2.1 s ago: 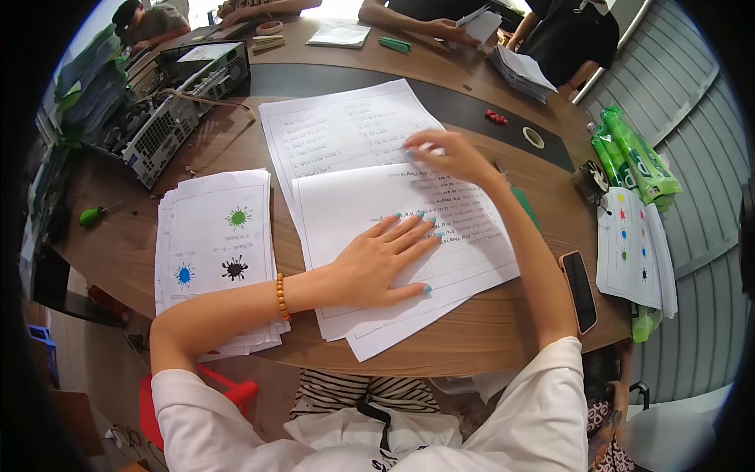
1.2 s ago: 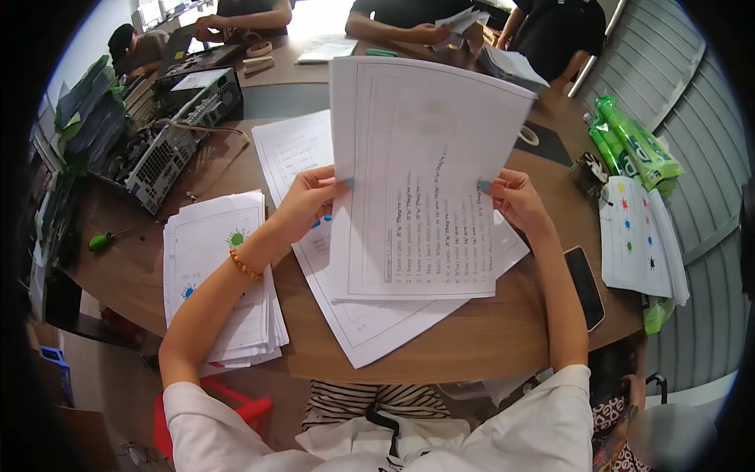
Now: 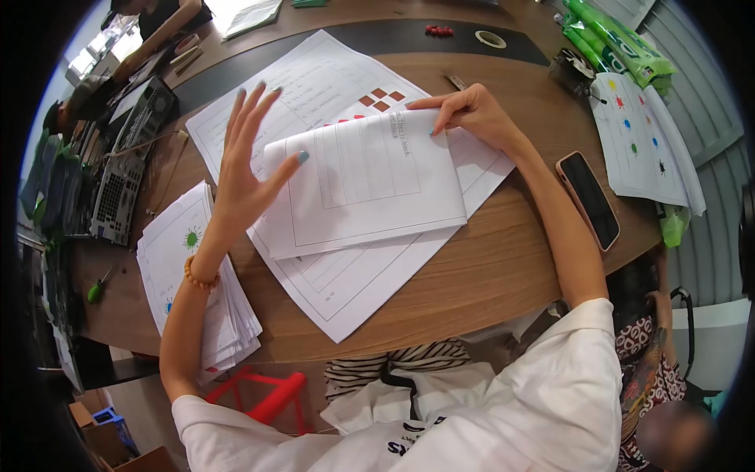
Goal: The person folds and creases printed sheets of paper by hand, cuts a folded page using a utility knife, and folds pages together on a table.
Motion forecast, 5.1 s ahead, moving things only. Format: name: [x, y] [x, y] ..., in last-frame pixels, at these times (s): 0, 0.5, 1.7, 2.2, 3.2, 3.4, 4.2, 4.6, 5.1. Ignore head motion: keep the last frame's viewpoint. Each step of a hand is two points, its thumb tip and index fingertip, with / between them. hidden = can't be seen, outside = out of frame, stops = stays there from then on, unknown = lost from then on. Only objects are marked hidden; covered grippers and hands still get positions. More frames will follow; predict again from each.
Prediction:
white worksheet with printed text: [366, 183] [383, 176] [381, 186] [391, 176] [525, 102] stops
worksheet with colorful counting pictures: [324, 100] [324, 100] [324, 100] [324, 100] [324, 100] [267, 197] [288, 168] [244, 149] [271, 132]
left hand: [298, 162]/[283, 96] [356, 242]/[381, 203] [356, 241]/[380, 205] [355, 236]/[375, 199] [241, 143]/[251, 125] [231, 137]/[239, 119] [119, 120]/[122, 96] [329, 189]/[323, 139] [320, 187]/[320, 136]
right hand: [447, 128]/[438, 133] [453, 111]/[429, 106] [338, 152]/[348, 127] [370, 133]/[384, 114] [417, 227]/[388, 165] [415, 271]/[384, 245] [350, 84]/[341, 77] [246, 76]/[226, 61] [351, 155]/[341, 124]

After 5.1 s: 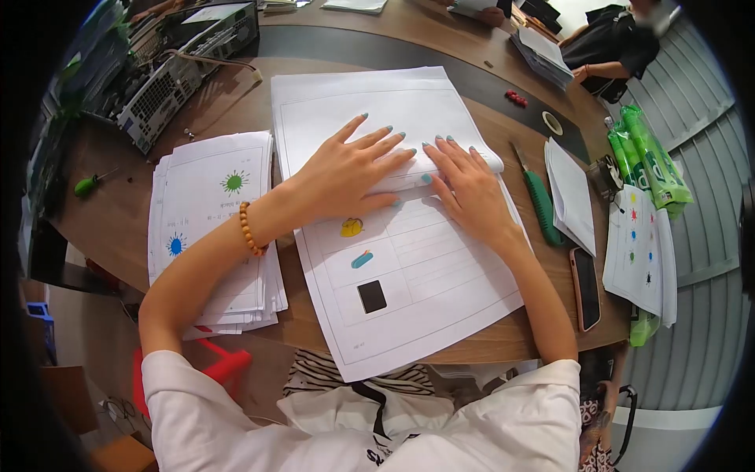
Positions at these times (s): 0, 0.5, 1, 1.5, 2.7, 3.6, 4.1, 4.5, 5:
worksheet with colorful counting pictures: [377, 124] [379, 124] [383, 127] [382, 129] [388, 136] [462, 252] [444, 235] [456, 238] [444, 222]
left hand: [392, 194]/[414, 151] [391, 195]/[405, 155] [383, 186]/[389, 147] [381, 186]/[385, 147] [304, 222]/[351, 141] [344, 300]/[416, 267] [397, 184]/[390, 181] [442, 192]/[447, 162] [472, 182]/[456, 161]
right hand: [430, 178]/[430, 148] [425, 179]/[428, 147] [382, 231]/[389, 179] [491, 190]/[507, 163] [419, 193]/[418, 170] [533, 269]/[529, 266] [519, 223]/[517, 234] [515, 216]/[518, 229] [515, 206]/[517, 219]

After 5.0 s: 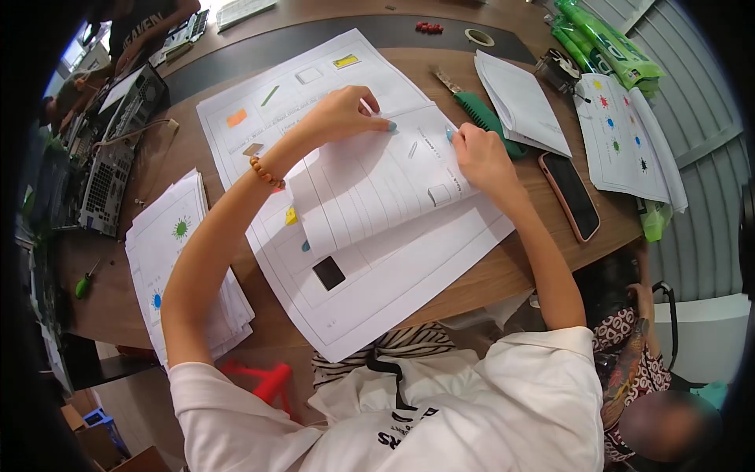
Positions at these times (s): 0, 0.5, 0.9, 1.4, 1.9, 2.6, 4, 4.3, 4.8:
worksheet with colorful counting pictures: [377, 179] [376, 164] [370, 156] [372, 164] [371, 169] [456, 58] [511, 103] stops
worksheet with school supply pictures: [307, 106] [307, 106] [307, 106] [307, 106] [307, 106] [307, 106] [289, 158] [286, 112] [301, 127]
left hand: [392, 128]/[372, 114] [385, 100]/[385, 95] [362, 92]/[369, 83] [350, 111]/[353, 101] [347, 107]/[352, 96] [268, 6]/outside [212, 18]/[219, 21] [337, 200]/[325, 144] [349, 172]/[327, 126]
right hand: [451, 134]/[461, 146] [465, 94]/[465, 86] [440, 89]/[431, 72] [340, 272]/[330, 206] [431, 201]/[432, 148] [536, 109]/[518, 105] [329, 75]/[324, 66] [271, 60]/[263, 52] [367, 138]/[350, 116]

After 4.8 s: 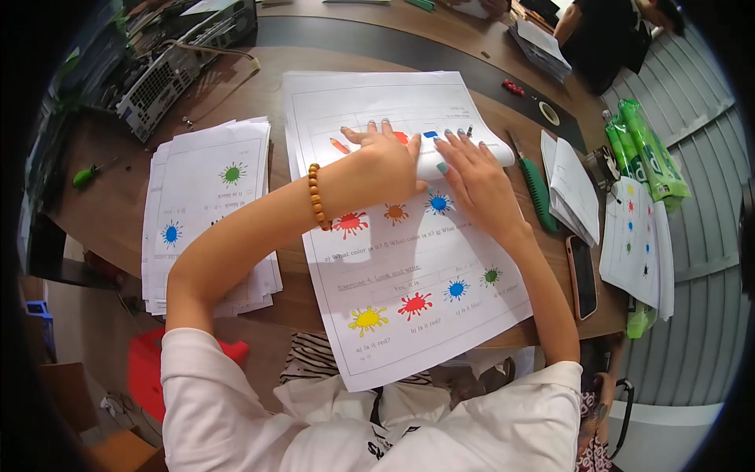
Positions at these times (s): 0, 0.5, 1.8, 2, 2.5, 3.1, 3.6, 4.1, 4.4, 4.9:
worksheet with school supply pictures: [395, 130] [399, 130] [397, 131] [395, 130] [394, 130] [400, 125] [420, 135] [418, 136] [417, 136] [423, 133]
left hand: [421, 190]/[412, 139] [428, 200]/[410, 140] [417, 138]/[395, 126] [413, 135]/[392, 128] [413, 142]/[395, 126] [402, 192]/[432, 182] [359, 98]/[372, 110] [373, 129]/[371, 104] [366, 118]/[363, 105] [335, 182]/[368, 146]
right hand: [449, 167]/[442, 141] [442, 175]/[437, 148] [366, 243]/[399, 193] [297, 278]/[306, 219] [515, 191]/[518, 174] [444, 146]/[446, 135] [479, 189]/[450, 155] [433, 198]/[415, 161] [426, 196]/[397, 162] [463, 181]/[443, 142]

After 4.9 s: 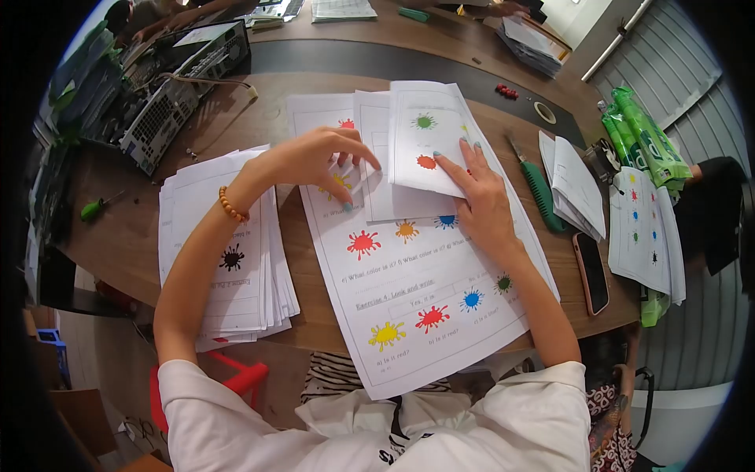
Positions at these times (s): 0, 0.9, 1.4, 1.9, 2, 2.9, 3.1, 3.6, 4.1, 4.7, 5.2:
worksheet with school supply pictures: [422, 147] [416, 153] [422, 154] [425, 154] [425, 155] [435, 159] [436, 152] [440, 151] [438, 159] [448, 160] [584, 193]
left hand: [341, 204]/[370, 166] [371, 208]/[372, 189] [374, 216]/[384, 195] [382, 203]/[410, 183] [389, 210]/[409, 199] [382, 202]/[391, 196] [382, 203]/[395, 195] [403, 202]/[423, 194] [392, 211]/[433, 209] [402, 207]/[435, 201] [380, 144]/[391, 111]
right hand: [465, 191]/[442, 155] [449, 189]/[419, 175] [446, 189]/[421, 174] [443, 188]/[422, 174] [442, 189]/[423, 174] [483, 214]/[477, 183] [474, 227]/[477, 191] [471, 223]/[474, 191] [464, 143]/[454, 116] [479, 200]/[480, 191] [571, 271]/[589, 235]

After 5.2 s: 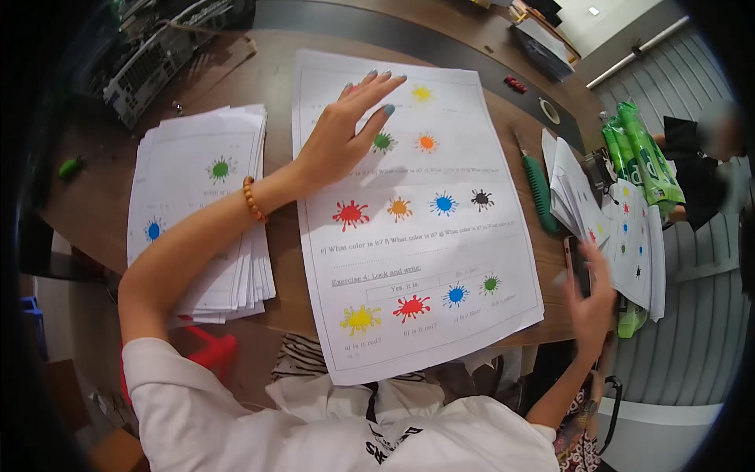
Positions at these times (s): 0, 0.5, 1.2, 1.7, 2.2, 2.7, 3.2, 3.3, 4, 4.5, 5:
worksheet with colored paint splats: [410, 201] [411, 204] [409, 211] [403, 136] [396, 142] [408, 144] [403, 146] [400, 145] [399, 146] [401, 141] [409, 143]
left hand: [385, 113]/[402, 81] [376, 100]/[389, 72] [365, 83]/[378, 62] [440, 209]/[462, 158] [407, 195]/[416, 151] [405, 198]/[422, 156] [405, 203]/[422, 156] [403, 203]/[418, 155] [397, 190]/[417, 152] [403, 189]/[417, 150] [405, 208]/[439, 208]
right hand: [565, 273]/[586, 240] [485, 351]/[481, 342] [570, 266]/[568, 259] [434, 89]/[430, 88] [413, 90]/[408, 72] [452, 175]/[450, 149] [451, 179]/[453, 148] [431, 190]/[444, 152] [444, 242]/[477, 200] [369, 316]/[339, 278] [504, 200]/[488, 195]

